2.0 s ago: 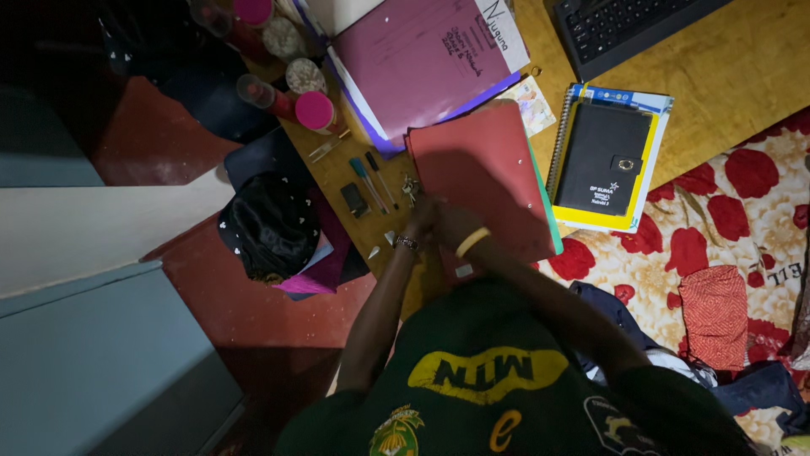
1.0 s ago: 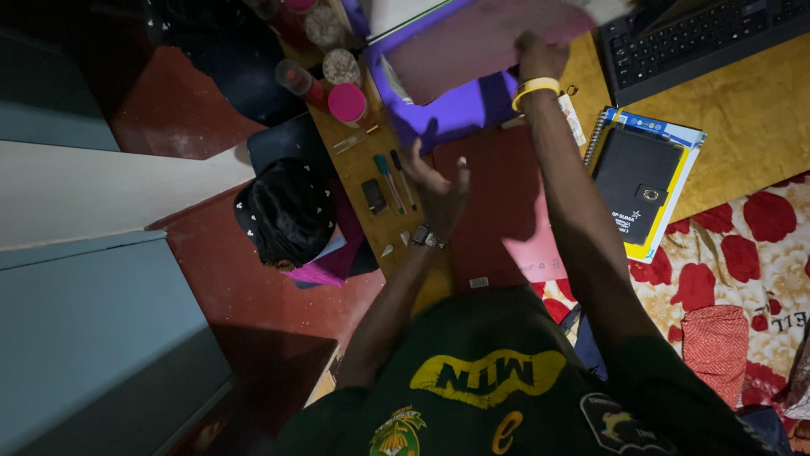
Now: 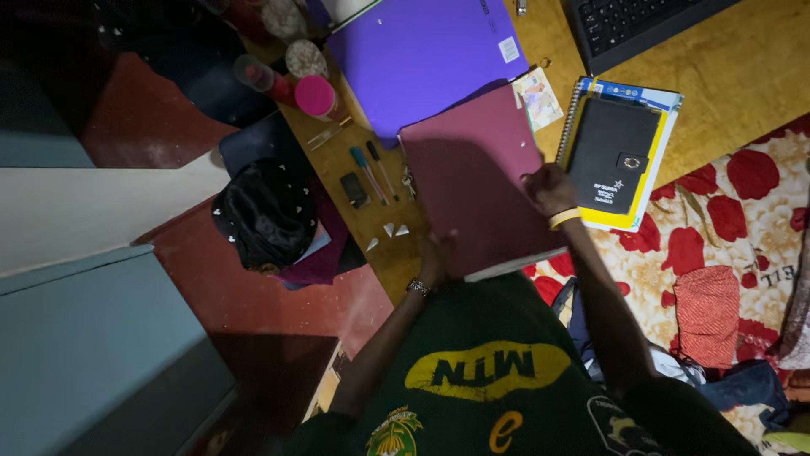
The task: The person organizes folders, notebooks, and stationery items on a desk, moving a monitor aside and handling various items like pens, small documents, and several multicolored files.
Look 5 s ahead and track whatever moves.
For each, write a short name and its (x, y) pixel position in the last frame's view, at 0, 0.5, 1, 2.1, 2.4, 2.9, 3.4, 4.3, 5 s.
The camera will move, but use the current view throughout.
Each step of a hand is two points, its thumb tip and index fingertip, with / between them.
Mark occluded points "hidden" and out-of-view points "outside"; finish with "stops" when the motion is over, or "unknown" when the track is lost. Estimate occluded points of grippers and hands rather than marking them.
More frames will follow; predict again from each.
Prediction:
stack of purple and green folders: (428, 57) (428, 57) (432, 39) (419, 25) (428, 27) (434, 21) (444, 29) (472, 116) (512, 108)
large brown envelope: hidden hidden hidden hidden hidden hidden outside (501, 66) (489, 67)
left hand: (453, 230)/(448, 227) (454, 241)/(441, 242) (467, 210)/(450, 226) (391, 77)/(361, 78) (387, 78)/(357, 79) (404, 84)/(378, 60) (409, 101)/(400, 97) (423, 156)/(413, 138) (393, 122)/(400, 114)
right hand: (524, 173)/(536, 165) (514, 162)/(550, 138) (492, 47)/(522, 8) (492, 51)/(514, 39) (494, 40)/(513, 29) (501, 43)/(511, 25) (498, 45)/outside (540, 95)/(514, 57) (561, 116)/(548, 88)

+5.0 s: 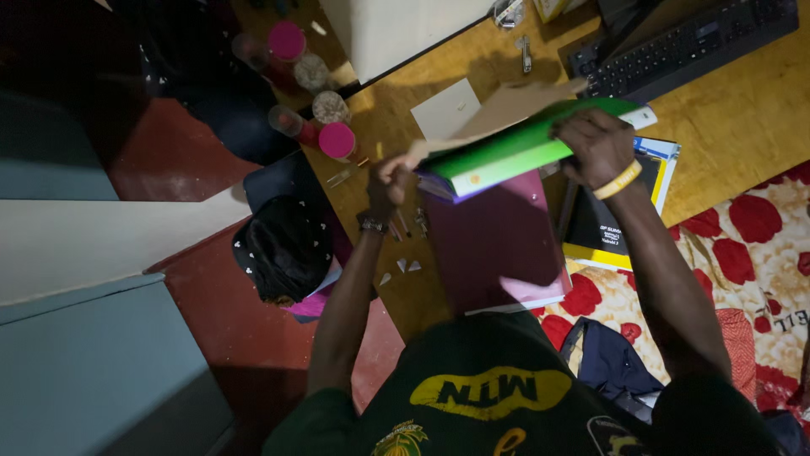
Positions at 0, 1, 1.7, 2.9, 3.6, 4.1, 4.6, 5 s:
stack of purple and green folders: (525, 155) (509, 222) (505, 217) (492, 228) (487, 223) (470, 216) stops
large brown envelope: (500, 117) (439, 92) stops
stack of black, yellow and spiral notebooks: (616, 209) (616, 209) (616, 209) (616, 209) (616, 209) (641, 200) (629, 199) (644, 201)
left hand: (411, 163)/(418, 155) (369, 94)/(348, 99) (480, 212)/(433, 184) (479, 234)/(447, 212) (479, 242)/(427, 224) (600, 238)/(586, 201) (599, 215)/(581, 204) (603, 223)/(573, 190)
right hand: (568, 161)/(555, 136) (565, 244)/(559, 241) (543, 210)/(558, 189) (520, 201)/(535, 181) (556, 199)/(575, 182) (646, 226)/(648, 232) (631, 239)/(629, 236) (637, 228)/(630, 219)

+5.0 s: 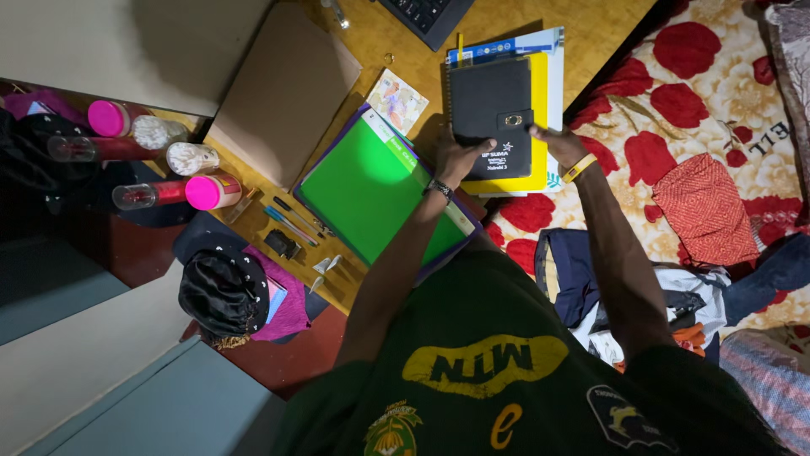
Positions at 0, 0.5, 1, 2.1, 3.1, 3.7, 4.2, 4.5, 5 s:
maroon folder: hidden hidden hidden hidden hidden hidden (330, 171) (356, 209) (340, 247)
stack of purple and green folders: (373, 187) (373, 187) (373, 187) (373, 187) (374, 201) (376, 205) (450, 181) (489, 177) (440, 198)
red folder: hidden hidden hidden hidden hidden hidden hidden (458, 137) (422, 185)
stack of black, yellow and spiral notebooks: (500, 117) (506, 105) (472, 136) (225, 115) stops
left hand: (494, 143)/(457, 122) (486, 119)/(477, 111) (275, 134)/(282, 127) (239, 149)/(226, 149) (368, 228)/(314, 230) (354, 239)/(355, 236) (395, 264)/(370, 229) (414, 282)/(395, 242) (376, 249)/(353, 226)
right hand: (533, 130)/(526, 121) (551, 114)/(536, 108) (524, 160)/(509, 150) (265, 132)/(267, 130) (415, 188)/(426, 157) (402, 179)/(400, 161) (490, 191)/(475, 167) (523, 198)/(513, 161) (454, 181)/(447, 139)

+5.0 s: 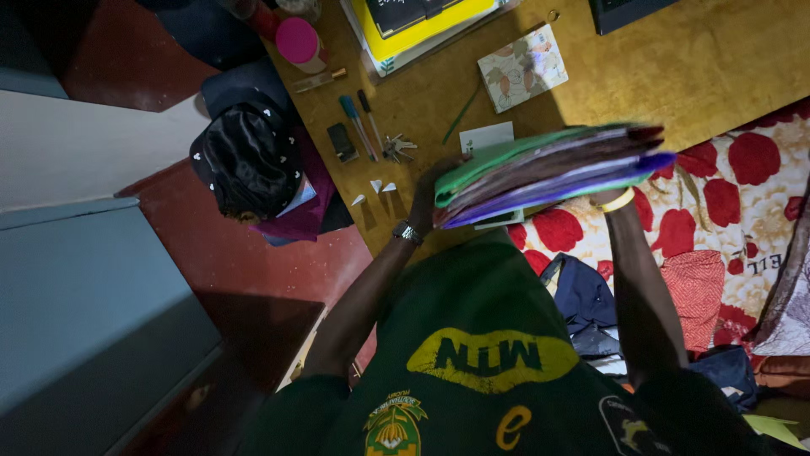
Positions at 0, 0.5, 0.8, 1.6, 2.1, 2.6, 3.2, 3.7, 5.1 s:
stack of purple and green folders: (553, 181) (469, 118) (457, 141) (422, 139) (487, 148) (488, 163) (494, 164) (512, 131) (512, 131)
red folder: (551, 160) (553, 173) (554, 182) (504, 129) (584, 170) hidden hidden hidden hidden
small black notebook with white booklet: (487, 142) hidden hidden (534, 163) (626, 169) (686, 134) outside outside outside
left hand: (471, 195)/(463, 162) (424, 158)/(422, 141) (399, 187)/(404, 177) (366, 194)/(372, 191) (420, 191)/(423, 178) (462, 211)/(464, 202) (474, 215)/(480, 221) (479, 160)/(485, 167) (456, 37)/(453, 36)
right hand: (576, 173)/(591, 131) (521, 112)/(540, 69) (525, 117)/(509, 111) (501, 197)/(529, 182) (596, 188)/(606, 184) (666, 139)/(671, 128) (476, 9)/(466, 6) outside (524, 83)/(562, 52)

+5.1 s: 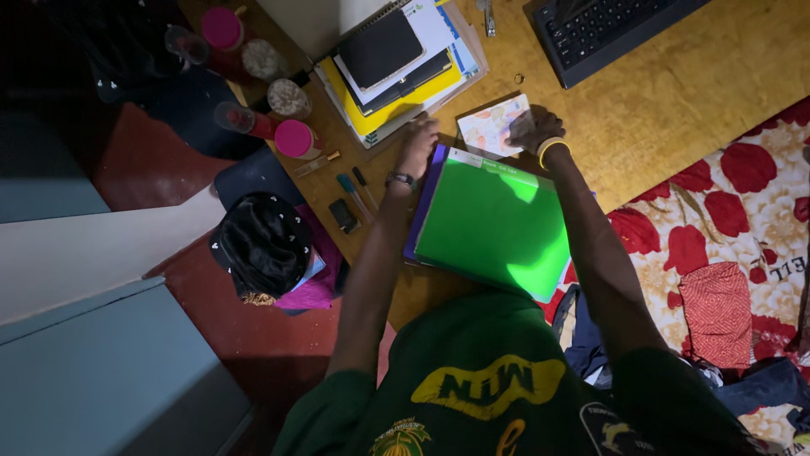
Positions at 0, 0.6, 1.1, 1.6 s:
small floral notebook: (495, 128) (466, 83) (380, 59) (382, 53)
left hand: (436, 123)/(434, 120) (437, 106)/(432, 99) (372, 92)/(357, 85) (464, 268)/(480, 261)
right hand: (506, 148)/(536, 115) (497, 83)/(514, 71) (405, 49)/(417, 35) (485, 156)/(483, 151)

